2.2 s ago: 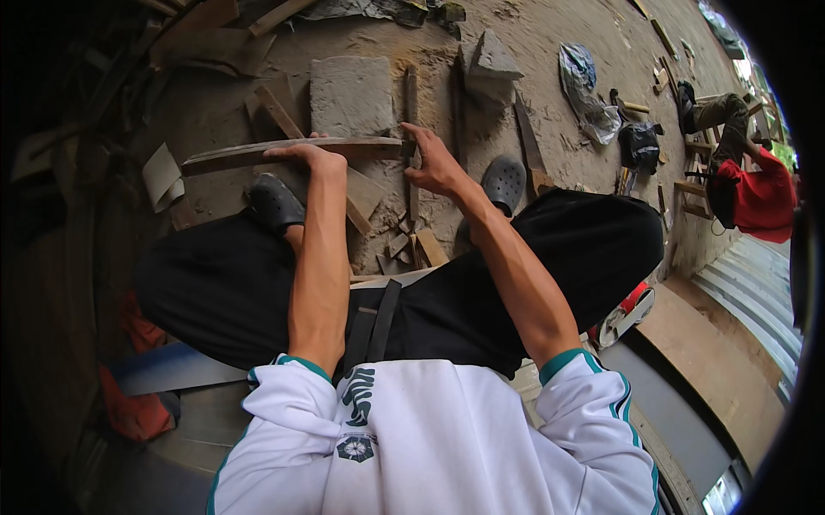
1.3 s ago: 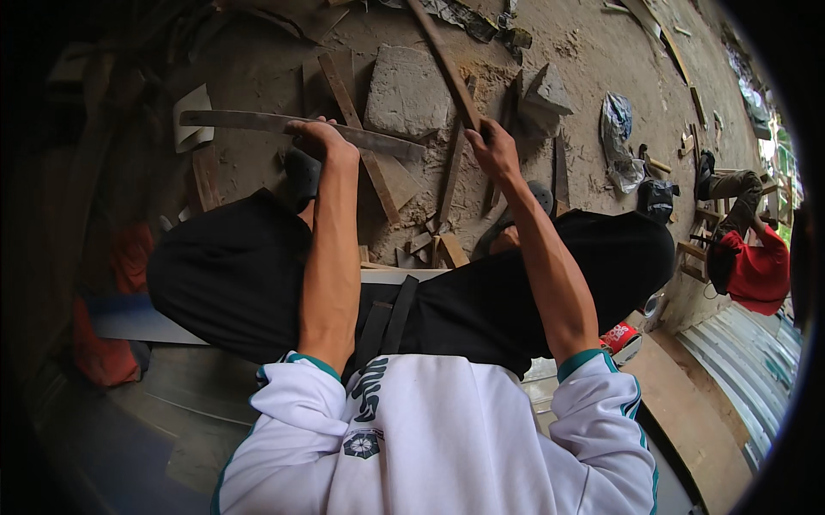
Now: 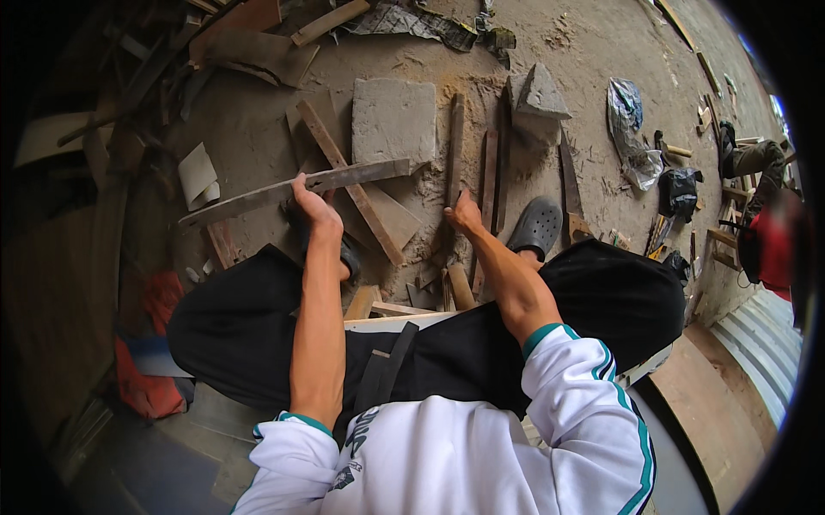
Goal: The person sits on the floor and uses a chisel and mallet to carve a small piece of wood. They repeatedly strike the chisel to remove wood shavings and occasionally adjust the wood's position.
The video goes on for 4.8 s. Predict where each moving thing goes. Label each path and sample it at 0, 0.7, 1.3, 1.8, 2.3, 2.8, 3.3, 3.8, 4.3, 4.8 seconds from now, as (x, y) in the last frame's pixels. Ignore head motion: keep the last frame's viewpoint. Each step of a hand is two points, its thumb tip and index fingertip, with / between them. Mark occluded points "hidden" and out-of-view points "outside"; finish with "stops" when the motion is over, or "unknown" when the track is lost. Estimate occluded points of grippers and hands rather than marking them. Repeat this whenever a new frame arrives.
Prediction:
long gray-brown wooden slat: (299, 187) (330, 166) (323, 173) (335, 167) (301, 193) (280, 202) (271, 218) (264, 233) (256, 239) (266, 220)
reddish-brown wooden stick: (487, 200) (487, 200) (466, 226) (458, 210) stops
dark brown wooden stick: (455, 165) (496, 174) (463, 182) (479, 194) stops
brown wooden stick with hole: (503, 157) (503, 157) (500, 168) (497, 176) stops
pair of brown wooden battens: (351, 183) (351, 183) (351, 183) (351, 183) (351, 183) (351, 183) (351, 183) (347, 180) (330, 148) (343, 156)
left hand: (299, 173)/(306, 173) (337, 153)/(342, 155) (327, 161)/(333, 163) (344, 152)/(349, 153) (300, 179)/(305, 179) (273, 191)/(280, 190) (265, 209)/(273, 207) (258, 222)/(268, 220) (249, 232)/(258, 227) (256, 212)/(262, 211)
right hand: (444, 209)/(463, 195) (485, 211)/(508, 205) (463, 224)/(481, 210) (479, 190)/(493, 177) (403, 153)/(431, 160) (406, 160)/(444, 145) (373, 241)/(407, 206) (357, 239)/(377, 223) (322, 208)/(334, 196) (340, 214)/(368, 205)

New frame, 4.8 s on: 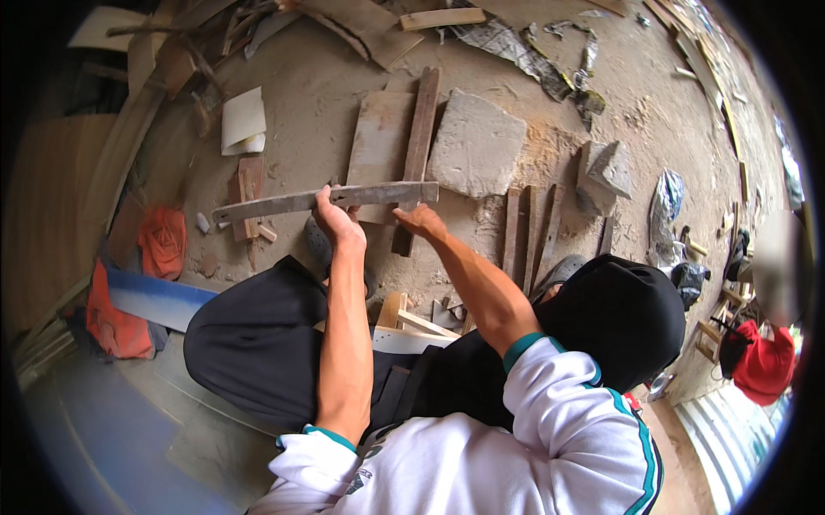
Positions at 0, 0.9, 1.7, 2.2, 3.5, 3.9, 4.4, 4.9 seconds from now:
long gray-brown wooden slat: (327, 197) (411, 154) (419, 168) (436, 161) (446, 148) (437, 148) (447, 146) (448, 144)
hand saw with wooden handle: (606, 237) (606, 237) (606, 237) (606, 237) (600, 262) (602, 271) (653, 287) (632, 304)
flat square concrete block: (477, 144) (476, 145) (479, 162) stops
pair of brown wooden battens: (416, 157) (441, 134) stops
left hand: (322, 186)/(324, 185) (423, 138)/(397, 161) (413, 153)/(415, 163) (450, 149)/(450, 156) (481, 172)/(472, 143) (473, 164)/(473, 152) (484, 173)/(487, 153) (480, 181)/(484, 153)
right hand: (392, 212)/(419, 212) (487, 189)/(510, 171) (517, 192)/(498, 198) (535, 184)/(526, 184) (584, 300)/(588, 298) (590, 304)/(598, 302) (664, 291)/(662, 300) (641, 319)/(633, 326)

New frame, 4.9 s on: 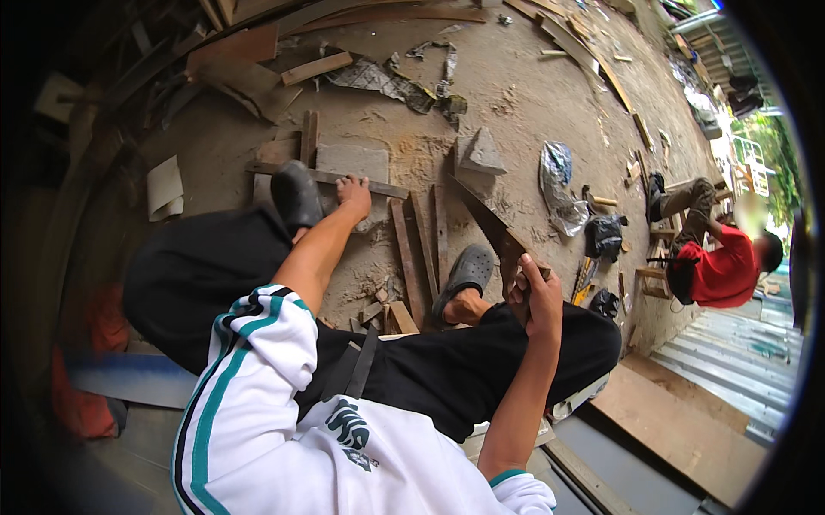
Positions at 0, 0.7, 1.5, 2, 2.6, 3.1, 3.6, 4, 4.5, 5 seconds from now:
long gray-brown wooden slat: (329, 179) (329, 186) (340, 169) (381, 74) (344, 113) (371, 165) (401, 190) (402, 170) (366, 152) (352, 170)
hand saw with wooden handle: (503, 241) (460, 212) (486, 198) (492, 196) (514, 197) (542, 214) (568, 211) (588, 219) (572, 206) (610, 204)
left hand: (364, 203)/(362, 179) (373, 196)/(367, 187) (391, 169)/(383, 154) (397, 66)/(395, 65) (221, 74)/(254, 63) (241, 136)/(268, 129) (267, 166)/(288, 162) (246, 145)/(278, 132) (206, 139)/(237, 127) (260, 163)/(277, 161)
right hand: (525, 255)/(522, 267) (468, 250)/(467, 262) (462, 236)/(461, 245) (463, 228)/(462, 237) (479, 232)/(479, 240) (499, 234)/(511, 233) (503, 234)/(520, 228) (517, 218)/(538, 214) (492, 200)/(519, 189) (446, 209)/(498, 179)

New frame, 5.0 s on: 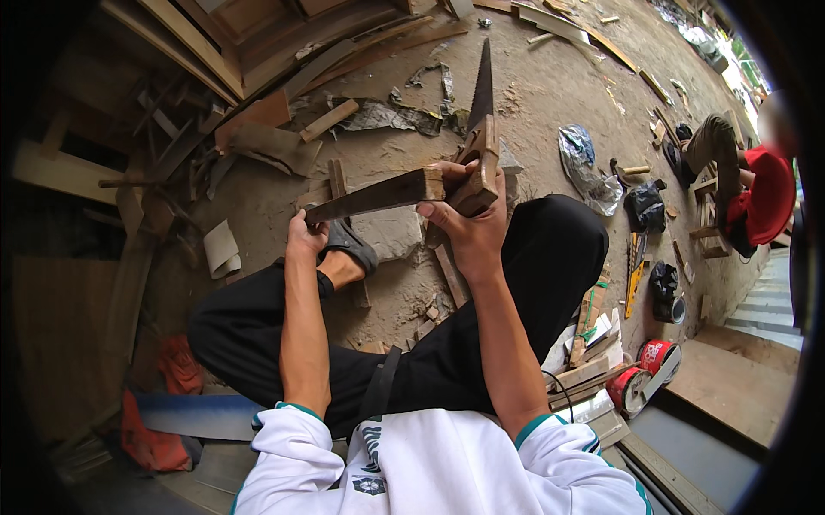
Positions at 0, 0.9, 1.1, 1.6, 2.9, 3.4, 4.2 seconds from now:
long gray-brown wooden slat: (367, 198) (385, 186) (389, 185) (405, 189) (364, 197) (354, 195) (370, 224)
hand saw with wooden handle: (482, 135) (527, 201) (535, 207) (542, 225) (497, 202) (524, 179) (462, 228)
left hand: (299, 210)/(313, 206) (285, 191)/(295, 183) (311, 176)/(308, 171) (316, 165)/(321, 161) (286, 166)/(297, 173) (414, 199)/(412, 183) (418, 215)/(413, 202)
right hand: (419, 205)/(466, 168) (498, 184)/(516, 183) (514, 201)/(527, 201) (528, 229)/(535, 229) (479, 222)/(492, 219) (503, 205)/(510, 203) (443, 255)/(465, 265)

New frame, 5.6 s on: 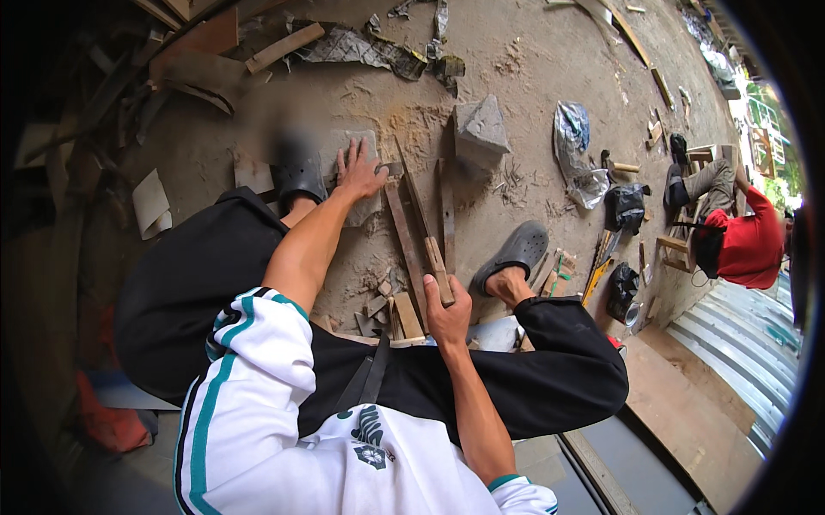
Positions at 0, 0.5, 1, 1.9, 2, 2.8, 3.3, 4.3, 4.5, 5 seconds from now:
hand saw with wooden handle: (425, 232) (416, 251) (414, 250) (409, 229) (408, 227) (410, 247) stops
right hand: (430, 277)/(432, 289) (414, 286)/(424, 301) (411, 285)/(416, 297) (409, 264)/(412, 278) (409, 270)/(412, 282) (407, 281)/(412, 296) (412, 287)/(413, 290) (413, 279)/(416, 287) (410, 283)/(414, 292) (410, 286)/(414, 292)

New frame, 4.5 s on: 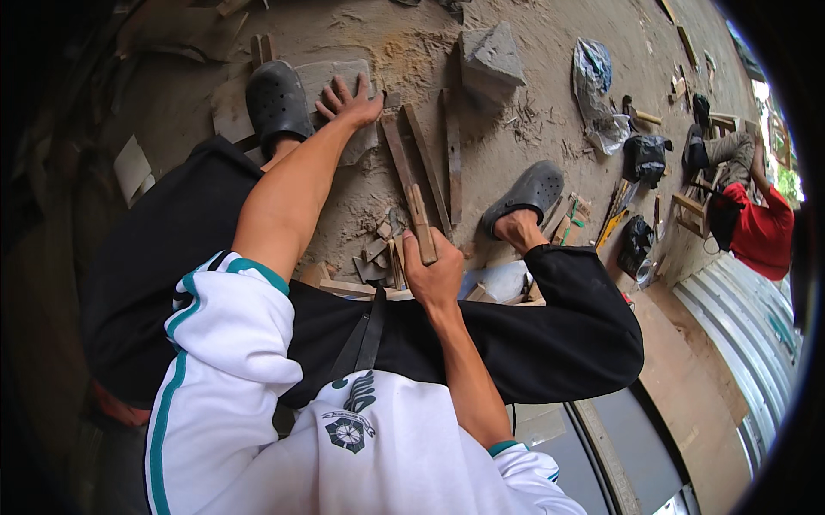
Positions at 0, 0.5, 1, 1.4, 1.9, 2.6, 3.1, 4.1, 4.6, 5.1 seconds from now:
hand saw with wooden handle: (411, 189) (412, 187) (422, 209) (424, 204) (413, 173) (420, 202) (412, 185) (416, 200) (409, 177) (418, 206)
right hand: (409, 233)/(413, 242) (409, 235)/(414, 242) (420, 247)/(422, 255) (422, 244)/(423, 249) (415, 229)/(420, 242) (418, 244)/(420, 252) (418, 236)/(419, 246) (421, 246)/(418, 246) (413, 228)/(413, 232) (418, 242)/(421, 247)

